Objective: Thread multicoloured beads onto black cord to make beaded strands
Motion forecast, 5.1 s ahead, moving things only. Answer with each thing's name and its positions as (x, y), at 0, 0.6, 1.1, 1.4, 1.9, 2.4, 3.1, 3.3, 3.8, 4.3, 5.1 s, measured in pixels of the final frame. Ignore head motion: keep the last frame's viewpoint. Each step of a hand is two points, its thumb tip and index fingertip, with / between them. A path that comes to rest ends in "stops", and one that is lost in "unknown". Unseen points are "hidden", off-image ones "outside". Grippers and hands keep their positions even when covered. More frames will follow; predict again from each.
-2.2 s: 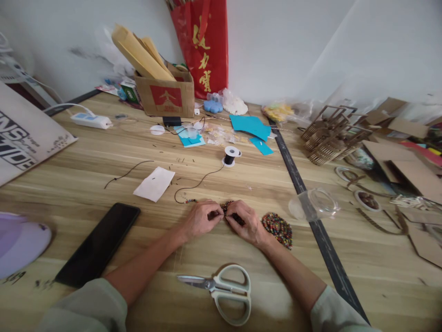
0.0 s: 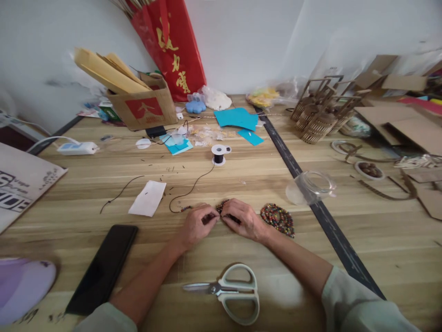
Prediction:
black cord with threaded beads: (215, 218) (215, 218) (215, 218) (215, 218) (215, 218) (215, 219) (215, 219) (215, 219) (215, 220) (215, 221) (203, 229)
left hand: (216, 217)/(218, 220) (216, 217)/(218, 221) (217, 218)/(218, 221) (216, 219)/(220, 220) (217, 218)/(218, 219) (218, 219)/(217, 221) (219, 221)/(218, 220) (219, 219)/(218, 221) (216, 220)/(219, 222) (217, 220)/(219, 223) (201, 208)/(208, 210)

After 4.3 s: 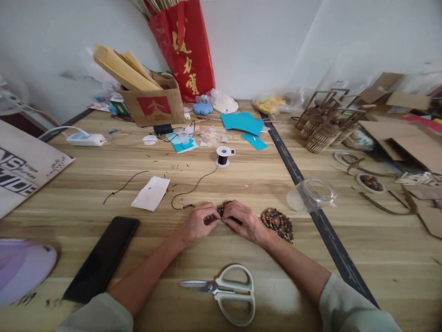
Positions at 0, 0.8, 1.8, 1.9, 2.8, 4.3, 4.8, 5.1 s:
black cord with threaded beads: (216, 219) (204, 226) (214, 221) (214, 220) (203, 225) (210, 217) stops
left hand: (218, 219)/(220, 222) (204, 206)/(210, 208) (220, 221)/(221, 222) (219, 220)/(220, 223) (208, 203)/(210, 206) (217, 216)/(218, 219) stops
right hand: (225, 221)/(223, 222) (226, 222)/(222, 222) (225, 222)/(221, 223) (224, 223)/(220, 221) (226, 220)/(222, 222) (242, 202)/(232, 201) (235, 204)/(232, 204) (231, 209)/(226, 209)

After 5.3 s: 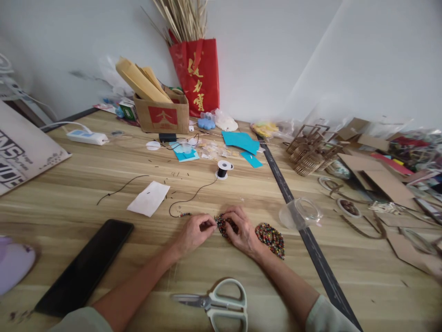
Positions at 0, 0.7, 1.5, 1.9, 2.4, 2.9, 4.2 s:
right hand: (227, 223)/(221, 221) (223, 227)/(218, 224) (219, 232)/(215, 228) (219, 232)/(215, 229) (219, 233)/(212, 227) (219, 232)/(213, 230) (219, 233)/(214, 233)

